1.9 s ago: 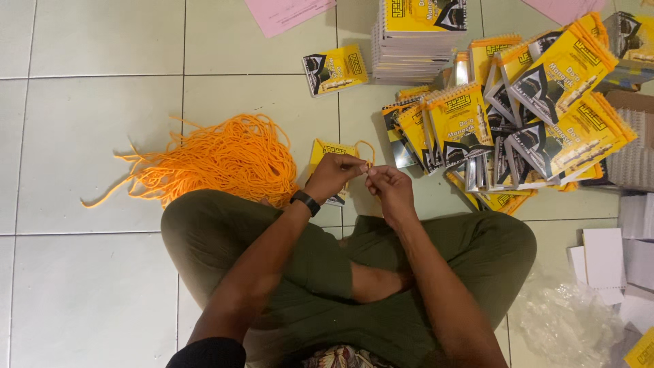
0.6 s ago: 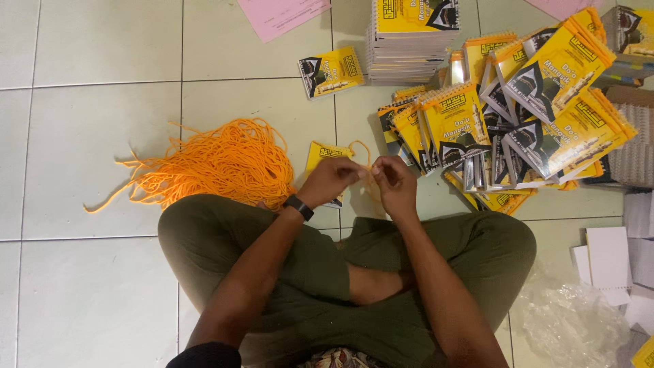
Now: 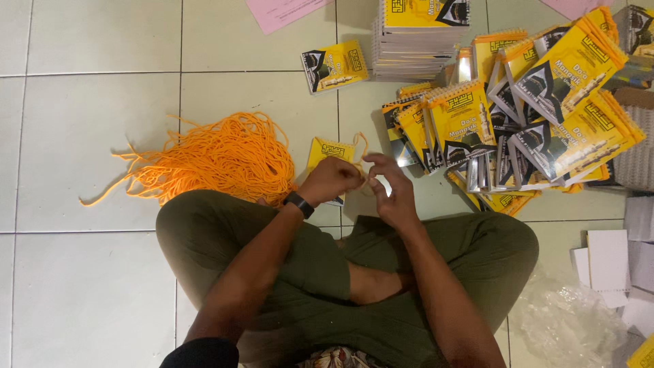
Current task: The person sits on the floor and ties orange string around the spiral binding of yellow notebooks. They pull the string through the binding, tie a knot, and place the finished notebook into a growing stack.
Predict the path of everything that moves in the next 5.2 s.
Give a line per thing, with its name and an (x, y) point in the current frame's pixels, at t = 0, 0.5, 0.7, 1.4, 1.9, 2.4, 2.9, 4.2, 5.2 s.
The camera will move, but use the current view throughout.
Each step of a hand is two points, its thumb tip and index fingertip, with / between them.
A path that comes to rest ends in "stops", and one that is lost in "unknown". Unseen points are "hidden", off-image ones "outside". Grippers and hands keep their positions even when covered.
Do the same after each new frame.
orange string: (363, 167) (368, 174) (371, 172) (366, 174) (371, 170) (367, 170) (365, 170) (370, 178) (366, 179)
left hand: (364, 178)/(363, 179) (365, 171)/(365, 164) (367, 175)/(370, 164) (364, 172)/(365, 165) (367, 174)/(365, 172) (364, 172)/(360, 167) (363, 171)/(359, 167) (367, 182)/(371, 172) (358, 183)/(361, 177)
right hand: (369, 176)/(367, 179) (372, 166)/(372, 167) (374, 168)/(374, 166) (370, 174)/(367, 172) (375, 172)/(372, 170) (367, 173)/(369, 171) (367, 171)/(368, 167) (371, 175)/(370, 177) (379, 175)/(374, 183)

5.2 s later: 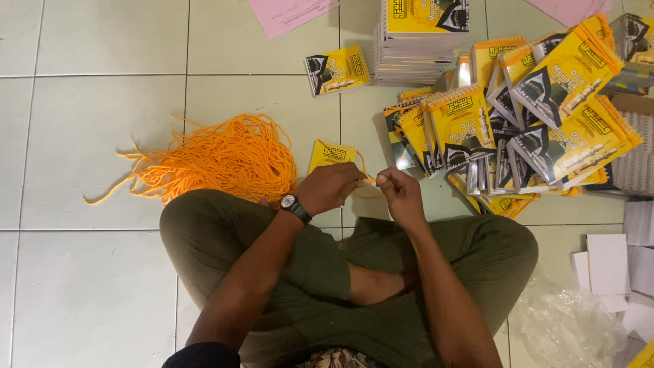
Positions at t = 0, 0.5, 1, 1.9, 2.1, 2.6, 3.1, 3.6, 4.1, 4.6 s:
yellow spiral notebook: (330, 157) (330, 157) (330, 157) (330, 157) (330, 157) (330, 157) (332, 184) hidden (344, 331) (319, 347)
orange string: (368, 180) (368, 178) (366, 179) (370, 185) (367, 184) (367, 181) (469, 180) (415, 230) (359, 216) (392, 227)
left hand: (360, 184)/(363, 178) (361, 179)/(363, 179) (364, 179)/(361, 180) (368, 192)/(370, 183) (363, 198)/(363, 196) (351, 180)/(337, 157) (337, 156)/(319, 147) (317, 233)/(323, 226) (375, 278)/(375, 282) (353, 244)/(359, 241)
right hand: (380, 176)/(376, 184) (374, 179)/(374, 168) (366, 184)/(368, 178) (376, 184)/(379, 171) (372, 191)/(371, 181) (387, 179)/(381, 172) (586, 210)/(613, 190) (482, 200)/(493, 178) (354, 145)/(359, 116) (384, 201)/(383, 167)

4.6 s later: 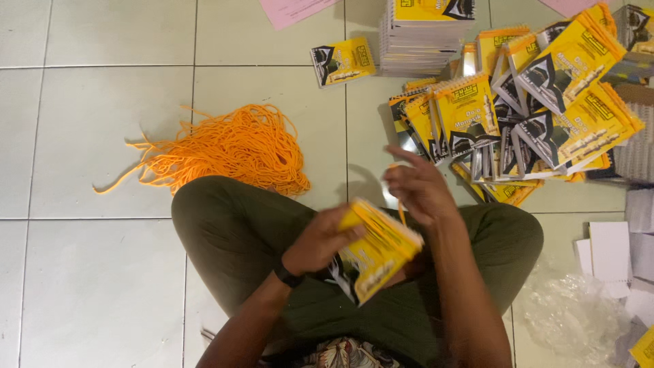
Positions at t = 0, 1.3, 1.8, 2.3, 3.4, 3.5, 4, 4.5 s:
yellow spiral notebook: (372, 251) (342, 251) (346, 256) (346, 259) (349, 247) (348, 247) (338, 244) (345, 245)
orange string: (401, 210) (341, 221) (332, 227) (339, 223) stops
left hand: (363, 224)/(369, 222) (338, 227)/(341, 209) (333, 224)/(339, 221) stops
right hand: (392, 184)/(392, 151) (345, 221)/(341, 219) (343, 223)/(342, 219) (346, 229)/(344, 214) (346, 223)/(347, 225) (346, 223)/(347, 226) (346, 225)/(343, 219) (345, 230)/(345, 229)

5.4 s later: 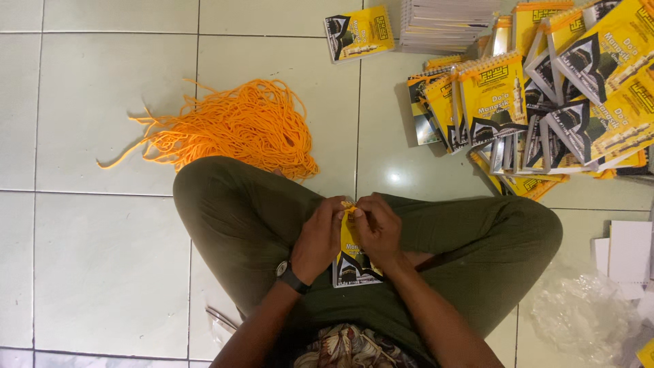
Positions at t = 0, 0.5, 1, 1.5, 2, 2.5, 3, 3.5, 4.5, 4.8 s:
yellow spiral notebook: (354, 250) (352, 251) (349, 254) (350, 253) (349, 253) (350, 250) (349, 255) (351, 253) (357, 209) (402, 173)
orange string: (349, 210) (352, 210) (348, 217) (348, 216) (347, 218) (351, 216) (345, 216) (349, 211) (343, 174) (393, 136)
left hand: (338, 213)/(343, 204) (343, 210)/(350, 205) (342, 214)/(345, 211) (341, 216)/(343, 212) (341, 215)/(341, 211) (347, 219)/(351, 210) (341, 218)/(349, 210) (344, 221)/(350, 209) (332, 185)/(333, 170) (358, 176)/(349, 126)
right hand: (360, 206)/(356, 211) (358, 210)/(352, 213) (353, 219)/(351, 220) (354, 218)/(351, 217) (351, 226)/(346, 224) (367, 218)/(361, 220) (356, 214)/(355, 213) (356, 213)/(356, 212) (373, 205)/(372, 184) (428, 171)/(438, 155)

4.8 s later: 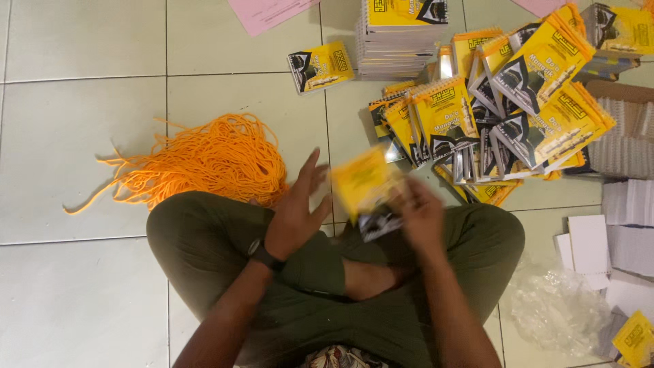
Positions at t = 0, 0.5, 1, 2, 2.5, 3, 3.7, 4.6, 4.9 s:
yellow spiral notebook: (370, 192) (452, 100) (454, 108) stops
yellow spiral notebook: (321, 67) (321, 67) (321, 67) (321, 67) (321, 67) (334, 85) (353, 138) (369, 154) (366, 155)
orange string: (358, 158) (465, 70) stops
orange string: hidden hidden hidden (373, 184) (374, 178) (384, 175) (385, 186) (382, 190) (378, 190)
left hand: (327, 199)/(314, 153) (242, 177)/(250, 177) (196, 139)/(203, 117) (289, 183)/(292, 181) (321, 141)/(322, 146) (336, 93)/(322, 59) (342, 143)/(342, 131) (351, 154)/(355, 150) (351, 156)/(354, 151)
right hand: (393, 188)/(400, 173) (442, 129)/(456, 108) (432, 131)/(447, 118) (450, 196)/(449, 186) (403, 177)/(397, 176) (400, 166)/(391, 166) (414, 152)/(411, 149) (404, 156)/(402, 152) (401, 149)/(404, 132)

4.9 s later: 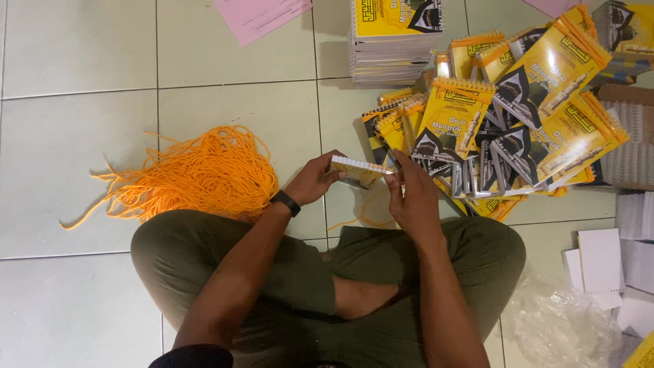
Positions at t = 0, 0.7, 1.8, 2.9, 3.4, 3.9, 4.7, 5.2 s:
yellow spiral notebook: (359, 172) (358, 171) (359, 177) (357, 178) (352, 176) (350, 176) (330, 172) (330, 172)
orange string: (368, 213) (367, 212) (367, 215) (359, 218) (355, 220) (352, 225) (381, 189) (391, 184)
left hand: (344, 171)/(348, 166) (345, 172)/(349, 167) (345, 177)/(349, 169) (345, 177)/(349, 169) (336, 176)/(339, 146) (328, 161)/(330, 157) (298, 128)/(295, 125) (330, 169)/(334, 167)
right hand: (392, 170)/(395, 151) (389, 174)/(387, 148) (399, 180)/(407, 153) (373, 180)/(393, 152) (372, 184)/(379, 154) (375, 178)/(384, 146) (349, 225)/(345, 223) (345, 226)/(339, 218)

